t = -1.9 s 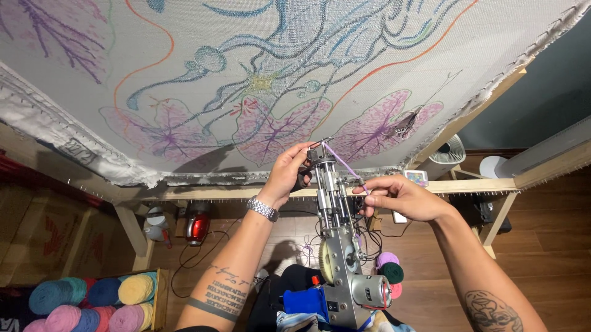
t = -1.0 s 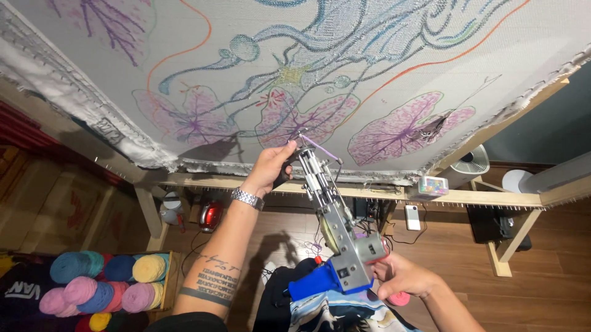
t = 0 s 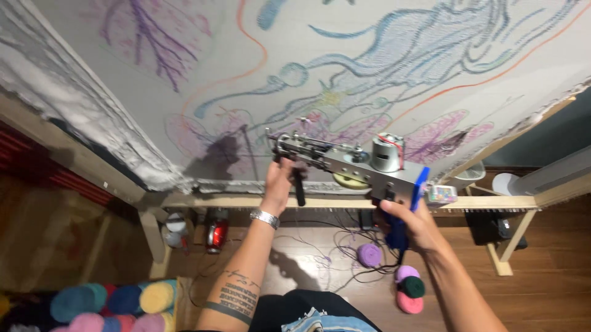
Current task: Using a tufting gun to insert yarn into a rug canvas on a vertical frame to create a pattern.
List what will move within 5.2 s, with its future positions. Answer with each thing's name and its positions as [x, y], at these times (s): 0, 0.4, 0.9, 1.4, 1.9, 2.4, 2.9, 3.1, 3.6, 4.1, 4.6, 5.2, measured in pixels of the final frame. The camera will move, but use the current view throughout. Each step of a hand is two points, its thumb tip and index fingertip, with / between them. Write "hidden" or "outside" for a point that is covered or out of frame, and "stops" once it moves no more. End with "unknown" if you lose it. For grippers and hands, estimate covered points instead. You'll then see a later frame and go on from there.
silver and blue tufting gun: [368, 172] [347, 165] [325, 171] [321, 171] [294, 159] [280, 156] [277, 154] [276, 153] [278, 158] [280, 159] [264, 135] [235, 121]
purple yarn strand: [288, 124] [270, 96] [244, 92] [233, 73] [235, 27] [236, 26] [238, 29] [237, 28] [243, 31] [243, 33] [232, 10] [206, 4]
left hand: [284, 156]/[291, 153] [286, 164]/[286, 147] [263, 152]/[271, 143] [263, 143]/[254, 147] [248, 123]/[272, 113] [242, 117]/[261, 115] [240, 116]/[256, 115] [239, 115]/[253, 114] [234, 116]/[253, 115] [234, 116]/[253, 117] [236, 85]/[243, 87] [198, 60]/[190, 59]
right hand: [383, 208]/[386, 205] [357, 210]/[354, 197] [315, 222]/[322, 209] [315, 228]/[321, 215] [243, 229]/[255, 200] [225, 219]/[236, 193] [222, 214]/[235, 194] [222, 215]/[237, 192] [231, 222]/[247, 200] [231, 222]/[250, 195] [191, 180]/[209, 157] [169, 158]/[187, 138]

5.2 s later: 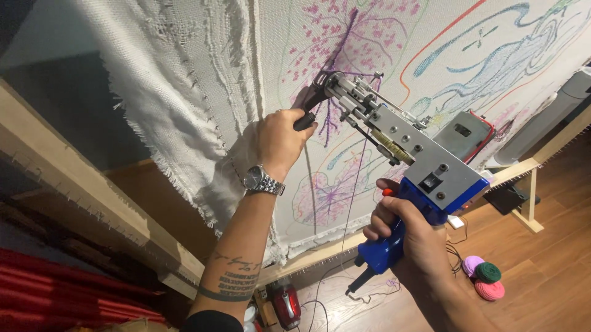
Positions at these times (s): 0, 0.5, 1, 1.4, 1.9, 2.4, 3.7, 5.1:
silver and blue tufting gun: [416, 149] [415, 146] [427, 142] [425, 150] [430, 158] [465, 172] [487, 172] [463, 171]
purple yarn strand: [356, 75] [354, 67] [365, 62] [359, 57] [359, 59] [376, 73] [385, 53] [362, 85]
left hand: [315, 126]/[302, 129] [315, 122]/[302, 112] [322, 121]/[309, 108] [324, 121]/[318, 121] [334, 128]/[324, 127] [309, 92]/[305, 58] [331, 59]/[340, 56] [268, 117]/[268, 120]
right hand: [386, 201]/[377, 182] [389, 198]/[382, 177] [401, 199]/[393, 178] [405, 207]/[401, 189] [417, 214]/[414, 188] [457, 229]/[449, 200] [476, 235]/[464, 198] [469, 234]/[471, 237]

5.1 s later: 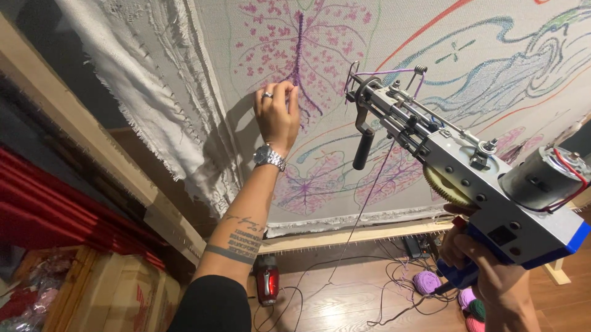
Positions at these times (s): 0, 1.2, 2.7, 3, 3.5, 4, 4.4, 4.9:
silver and blue tufting gun: [471, 180] [470, 183] [458, 188] [462, 192] [456, 189] [456, 200] [459, 204] [460, 205]
purple yarn strand: [388, 72] [392, 81] [381, 92] [386, 93] [378, 97] [356, 119] [358, 124] [359, 126]
left hand: [294, 88]/[294, 91] [302, 91]/[298, 92] [303, 79]/[301, 77] [296, 80]/[296, 80] [305, 101]/[305, 97] [365, 185]/[368, 172] [376, 193]/[378, 195] [371, 195]/[370, 195]
right hand: [458, 244]/[459, 247] [458, 247]/[456, 225] [449, 247]/[454, 238] [453, 248]/[457, 235] [450, 249]/[452, 237] [466, 257]/[455, 239] [472, 261]/[467, 255] [473, 265]/[462, 250]

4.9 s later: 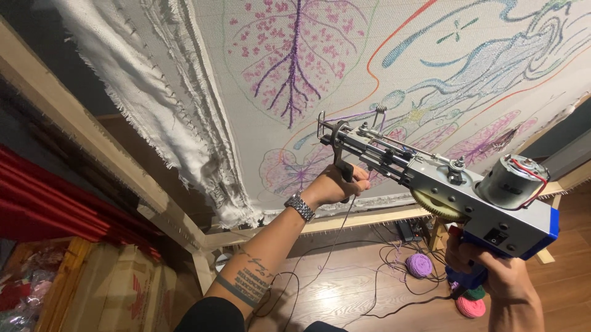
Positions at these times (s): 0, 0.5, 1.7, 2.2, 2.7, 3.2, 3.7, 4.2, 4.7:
silver and blue tufting gun: [454, 194] [451, 189] [454, 160] [455, 163] [446, 159] [436, 150] [398, 139] [398, 136] [399, 134]
purple yarn strand: [353, 115] [349, 112] [385, 76] [387, 76] [382, 74] [376, 68] [371, 76] [370, 69] [372, 68]
left hand: [365, 186]/[364, 185] [371, 177]/[372, 172] [385, 141]/[382, 142] [386, 140]/[382, 140] [380, 138]/[376, 138] [374, 129]/[372, 131] [339, 120]/[332, 116] [333, 107]/[326, 107] [333, 106]/[323, 110]
right hand: [467, 253]/[456, 237] [476, 250]/[472, 238] [454, 217]/[451, 190] [451, 218]/[449, 193] [441, 215]/[439, 190] [433, 206]/[431, 181] [414, 187]/[425, 174] [413, 178]/[413, 159] [417, 175]/[418, 163]

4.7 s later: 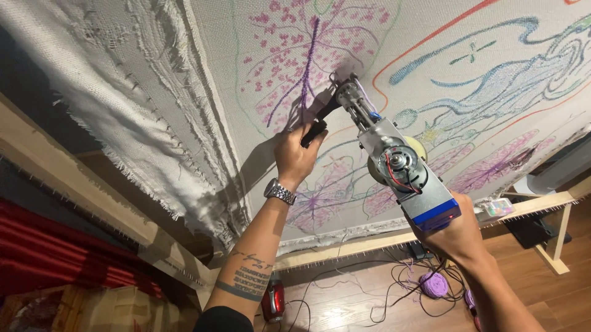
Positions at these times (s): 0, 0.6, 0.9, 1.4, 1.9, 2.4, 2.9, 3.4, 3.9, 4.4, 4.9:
silver and blue tufting gun: [399, 164] [401, 166] [400, 164] [397, 165] [397, 164] [396, 157] [397, 158] [400, 153] [404, 151] [406, 141] [451, 151]
purple yarn strand: [365, 95] [368, 95] [366, 94] [359, 92] [355, 89] [353, 80] [354, 79] [355, 75] [357, 65] [358, 51] [359, 52]
left hand: [325, 134]/[316, 139] [326, 133]/[320, 136] [323, 131]/[316, 120] [322, 129]/[318, 128] [323, 127]/[315, 124] [319, 123]/[312, 123] [315, 123]/[306, 119] [313, 120]/[299, 112] [312, 115]/[301, 109] [306, 106]/[297, 99] [335, 138]/[322, 119]
right hand: [422, 209]/[422, 195] [417, 211]/[422, 205] [419, 213]/[425, 203] [421, 214]/[424, 194] [427, 221]/[425, 181] [429, 215]/[425, 180] [424, 213]/[429, 199] [427, 212]/[434, 203] [415, 208]/[418, 200] [413, 203]/[415, 187] [449, 221]/[453, 196]

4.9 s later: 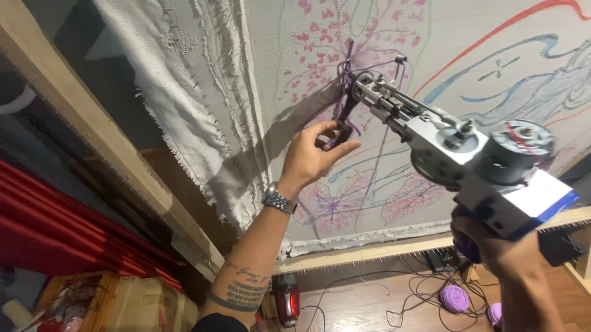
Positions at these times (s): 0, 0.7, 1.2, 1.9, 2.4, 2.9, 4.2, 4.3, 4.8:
silver and blue tufting gun: [462, 157] [505, 188] [529, 207] [534, 188] [523, 192] [524, 206] [493, 211] [492, 209] [486, 215]
purple yarn strand: [377, 65] [419, 80] [447, 101] [437, 104] [405, 121] [407, 145] [381, 143] [380, 141] [375, 143]
left hand: [353, 141]/[340, 125] [336, 85]/[342, 54] [368, 115]/[356, 122] [360, 135]/[350, 104] [420, 194]/[413, 173] [437, 201]/[436, 202] [403, 197]/[406, 207] [399, 197]/[406, 198] [395, 202]/[404, 206]
right hand: [459, 224]/[463, 201] [509, 260]/[518, 226] [529, 284]/[535, 248] [540, 262]/[539, 227] [538, 255]/[531, 239] [551, 263]/[537, 250] [520, 273]/[500, 259] [517, 271]/[498, 253] [507, 275]/[485, 252]

